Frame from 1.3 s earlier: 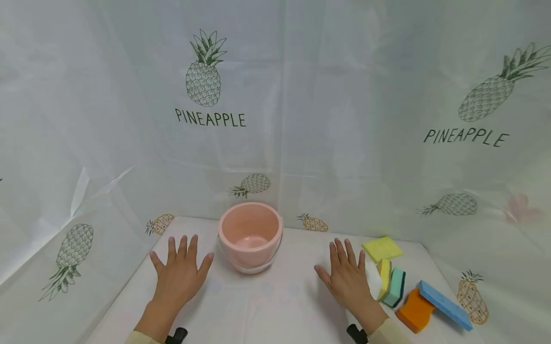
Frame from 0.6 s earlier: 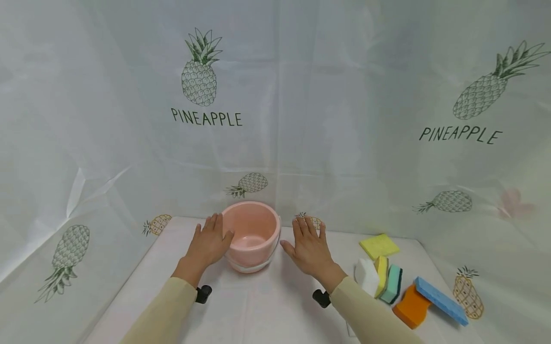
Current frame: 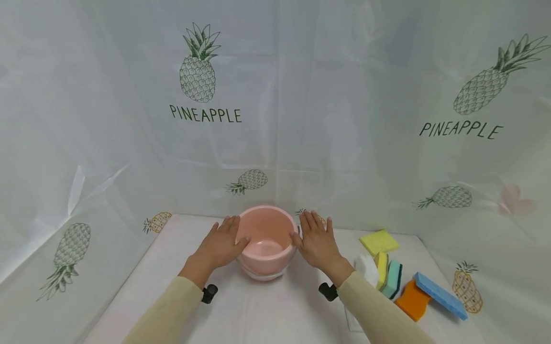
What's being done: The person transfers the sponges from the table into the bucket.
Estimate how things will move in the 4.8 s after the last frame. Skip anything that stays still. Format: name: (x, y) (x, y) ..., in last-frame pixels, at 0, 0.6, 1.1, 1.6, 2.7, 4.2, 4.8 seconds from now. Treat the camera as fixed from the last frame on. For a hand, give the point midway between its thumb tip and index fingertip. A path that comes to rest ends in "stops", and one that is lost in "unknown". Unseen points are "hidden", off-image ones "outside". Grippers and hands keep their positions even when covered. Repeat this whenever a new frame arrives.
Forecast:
pink plastic bucket: (265, 242) (277, 263) (277, 277) (272, 284) stops
left hand: (242, 230) (254, 251) (254, 261) (241, 266) stops
right hand: (297, 225) (304, 240) (306, 256) (302, 263) (298, 265) (392, 280) (370, 321)

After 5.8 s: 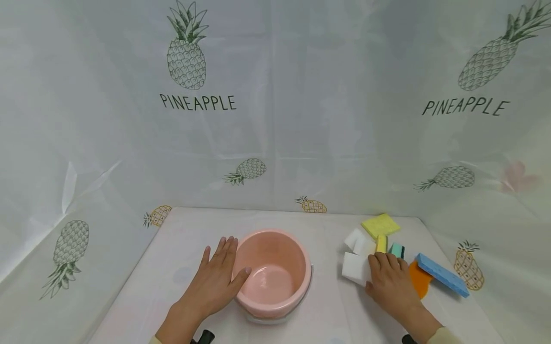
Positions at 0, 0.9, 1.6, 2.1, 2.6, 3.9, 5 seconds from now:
white sponge: (358, 269) (325, 231) (267, 253) (265, 260) (264, 261) (269, 281) (269, 281)
white sponge: (363, 245) hidden (339, 240) stops
white sponge: (353, 241) (333, 249) stops
right hand: (374, 277) (344, 237) (281, 259) (276, 265) (275, 267) (359, 262) (370, 290)

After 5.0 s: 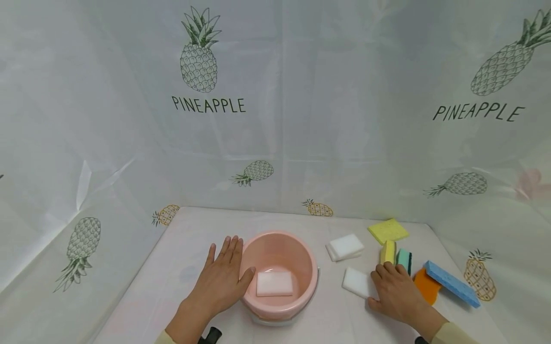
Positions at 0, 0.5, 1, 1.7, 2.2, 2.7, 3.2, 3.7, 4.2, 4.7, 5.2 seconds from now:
white sponge: (360, 284) (356, 259) (345, 244) (302, 228) (280, 245) (275, 255) (272, 259) (273, 277) stops
right hand: (377, 297) (374, 267) (363, 249) (319, 234) (296, 251) (290, 260) (287, 266) (286, 268) (292, 250) (338, 229) (355, 243)

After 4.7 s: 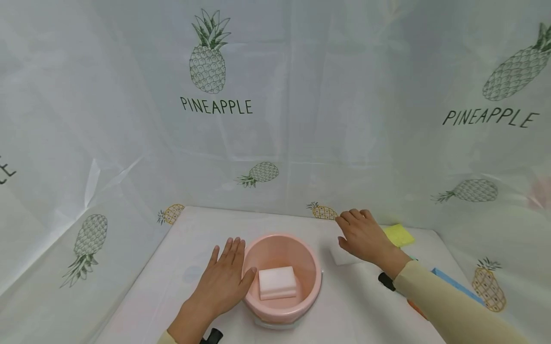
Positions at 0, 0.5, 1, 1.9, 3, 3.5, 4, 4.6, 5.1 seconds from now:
white sponge: (353, 249) (353, 249) (350, 250) (354, 245) (350, 229) (332, 224) (300, 230) (279, 254) (278, 260)
right hand: (343, 233) (360, 247) (362, 252) (367, 249) (367, 235) (350, 230) (318, 235) (293, 257) (290, 265)

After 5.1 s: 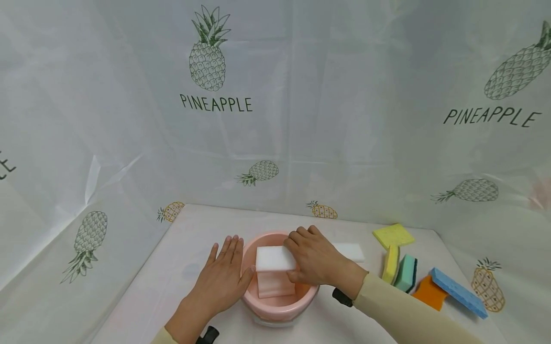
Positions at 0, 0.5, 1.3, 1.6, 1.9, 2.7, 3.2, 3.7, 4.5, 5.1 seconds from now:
white sponge: (276, 258) (275, 277) stops
white sponge: (350, 252) (350, 252) (350, 252) (350, 252) (344, 252) (346, 246) (351, 233) (345, 228) (308, 223) (285, 239)
right hand: (289, 263) (288, 264) (342, 231) (352, 241) (355, 253) (360, 252) (367, 239) (358, 234) (322, 226) (298, 244)

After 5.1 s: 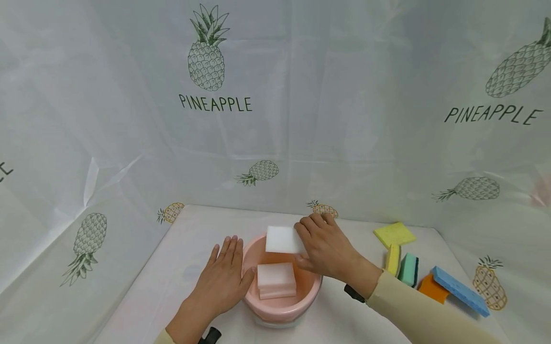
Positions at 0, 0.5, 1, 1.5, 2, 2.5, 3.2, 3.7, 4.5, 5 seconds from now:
white sponge: (286, 240) (278, 255) (277, 260) (276, 270) stops
yellow sponge with gray scouring side: (393, 261) (393, 261) (393, 261) (393, 261) (393, 261) (394, 261) (394, 261) (394, 259) (377, 259) (369, 265)
right hand: (299, 244) (290, 260) (288, 263) (292, 259) (314, 245) (373, 249) (400, 278) (402, 278) (385, 274) (380, 283)

